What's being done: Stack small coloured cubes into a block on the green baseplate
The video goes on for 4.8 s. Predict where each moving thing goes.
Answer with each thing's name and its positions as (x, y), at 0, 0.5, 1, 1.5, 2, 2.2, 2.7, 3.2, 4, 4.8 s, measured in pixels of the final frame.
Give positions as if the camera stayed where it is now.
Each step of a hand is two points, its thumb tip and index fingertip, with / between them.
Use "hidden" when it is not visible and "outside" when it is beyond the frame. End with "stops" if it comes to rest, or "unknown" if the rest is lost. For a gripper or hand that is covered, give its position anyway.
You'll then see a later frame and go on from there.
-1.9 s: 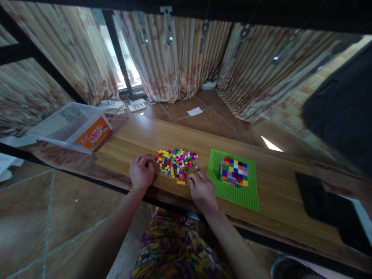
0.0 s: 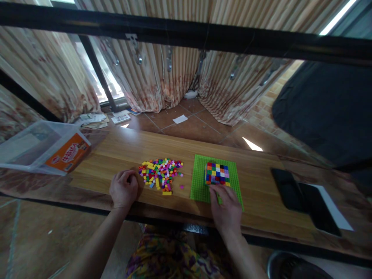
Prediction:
lime green cube: (209, 186) (223, 185) (222, 186) (222, 184) (231, 184) (230, 184) (228, 183) (226, 183) (226, 190) (228, 204)
left hand: (132, 176)/(136, 174) (133, 176)/(136, 174) (132, 176)/(136, 174) (132, 176)/(136, 174) (190, 189)/(194, 182) (216, 188)/(220, 184) (227, 186)/(226, 186) (225, 183)/(226, 185) (228, 191)/(223, 185) (189, 189)/(192, 191)
right hand: (213, 190)/(210, 187) (225, 187)/(223, 185) (225, 188)/(224, 187) (225, 187)/(225, 186) (232, 188)/(231, 183) (233, 188)/(231, 185) (230, 182)/(228, 182) (230, 181)/(227, 181) (227, 194)/(223, 190) (229, 207)/(227, 200)

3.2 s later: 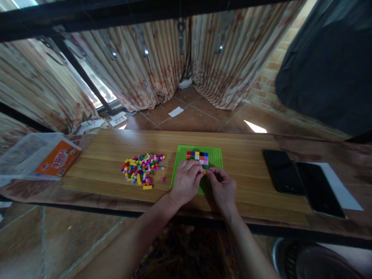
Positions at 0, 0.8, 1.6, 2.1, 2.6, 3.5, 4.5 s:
lime green cube: (205, 172) (196, 180) (205, 193) (203, 182) (199, 173) (201, 174) hidden
left hand: (202, 173)/(204, 174) (195, 181)/(193, 176) (165, 183)/(169, 184) (162, 177)/(169, 169) (190, 180)/(196, 171) (196, 184)/(201, 175) (136, 198)/(139, 194)
right hand: (208, 171)/(208, 171) (196, 184)/(195, 180) (204, 197)/(206, 190) (205, 185)/(205, 183) (204, 176)/(202, 174) (203, 175)/(202, 171) (154, 186)/(154, 184)

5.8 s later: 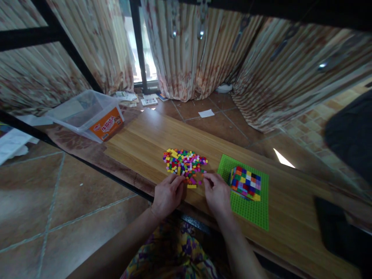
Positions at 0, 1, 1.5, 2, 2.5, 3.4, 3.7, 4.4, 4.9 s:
orange cube: (206, 161) (206, 161) (206, 161) (202, 161) (214, 174) (253, 192) (254, 193) (253, 193) hidden
left hand: (183, 183)/(186, 179) (184, 183)/(186, 178) (184, 184)/(186, 179) (184, 185)/(186, 180) (182, 184)/(186, 176) (247, 213)/(256, 198) (249, 212)/(256, 197) (249, 214)/(255, 196) (203, 173)/(209, 170)
right hand: (207, 178)/(202, 177) (206, 184)/(200, 183) (211, 164)/(206, 162) (204, 162)/(200, 162) (216, 178)/(211, 173) (258, 197)/(252, 192) (260, 197)/(259, 192) (257, 193)/(259, 187) (266, 199)/(269, 195)

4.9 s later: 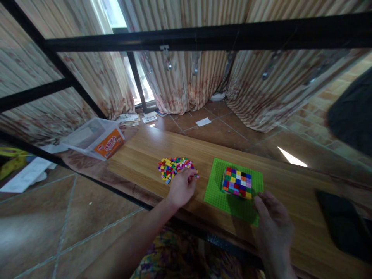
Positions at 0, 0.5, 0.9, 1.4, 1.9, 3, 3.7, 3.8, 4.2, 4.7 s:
red cube: hidden hidden (190, 158) (208, 172) (216, 186) (240, 191) (243, 192) (243, 192) (242, 192) hidden
left hand: (194, 178)/(199, 175) (190, 166)/(193, 167) (189, 166)/(191, 167) (207, 172)/(209, 175) (219, 187)/(216, 185) (239, 212)/(242, 194) (240, 215)/(243, 193) (240, 215)/(244, 194) (239, 218)/(243, 193) (207, 204)/(212, 195)
right hand: (256, 197)/(261, 194) (257, 205)/(260, 203) (258, 206)/(259, 204) (262, 209)/(261, 206) (235, 207)/(231, 202) (245, 195)/(240, 193) (246, 193)/(250, 186) (246, 192)/(250, 186) (246, 192)/(249, 185) (251, 202)/(249, 198)

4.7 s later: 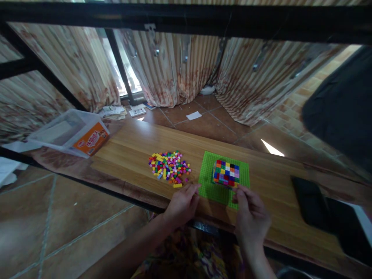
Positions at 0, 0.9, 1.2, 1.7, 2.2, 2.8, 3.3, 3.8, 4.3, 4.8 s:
pink cube: hidden (186, 172) (186, 175) (185, 180) (181, 176) hidden hidden hidden hidden hidden
yellow cube: hidden hidden hidden hidden hidden hidden (154, 153) (167, 155) (189, 174) hidden
left hand: (198, 196)/(203, 187) (176, 179)/(179, 175) (185, 187)/(187, 195) (177, 187)/(179, 187) (172, 180)/(174, 172) (150, 158)/(153, 158) (152, 156)/(154, 157) (166, 156)/(169, 158) (188, 176)/(193, 175) (163, 186)/(169, 185)
right hand: (239, 191)/(236, 187) (188, 174)/(186, 167) (185, 193)/(181, 186) (187, 183)/(185, 180) (183, 179)/(183, 174) (183, 187)/(179, 185) (182, 186)/(177, 184) (186, 186)/(179, 184) (207, 201)/(201, 197) (193, 174)/(188, 171)

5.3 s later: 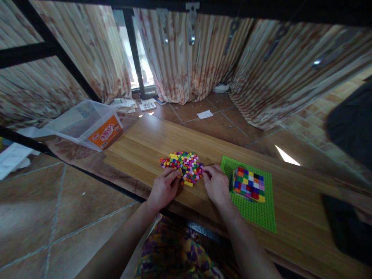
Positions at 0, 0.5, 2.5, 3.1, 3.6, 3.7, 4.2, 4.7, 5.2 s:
left hand: (179, 178)/(183, 176) (175, 179)/(180, 174) (246, 207)/(250, 189) (193, 171)/(198, 171) (198, 163)/(196, 162) (199, 163)/(197, 164) (197, 164)/(198, 166) (216, 169)/(213, 170) (243, 215)/(244, 204)
right hand: (205, 172)/(200, 172) (217, 182)/(211, 181) (258, 186)/(261, 179) (276, 211)/(275, 205) (273, 211)/(270, 205) (273, 211)/(270, 205) (273, 210)/(268, 205) (279, 211)/(273, 206) (243, 211)/(238, 209)

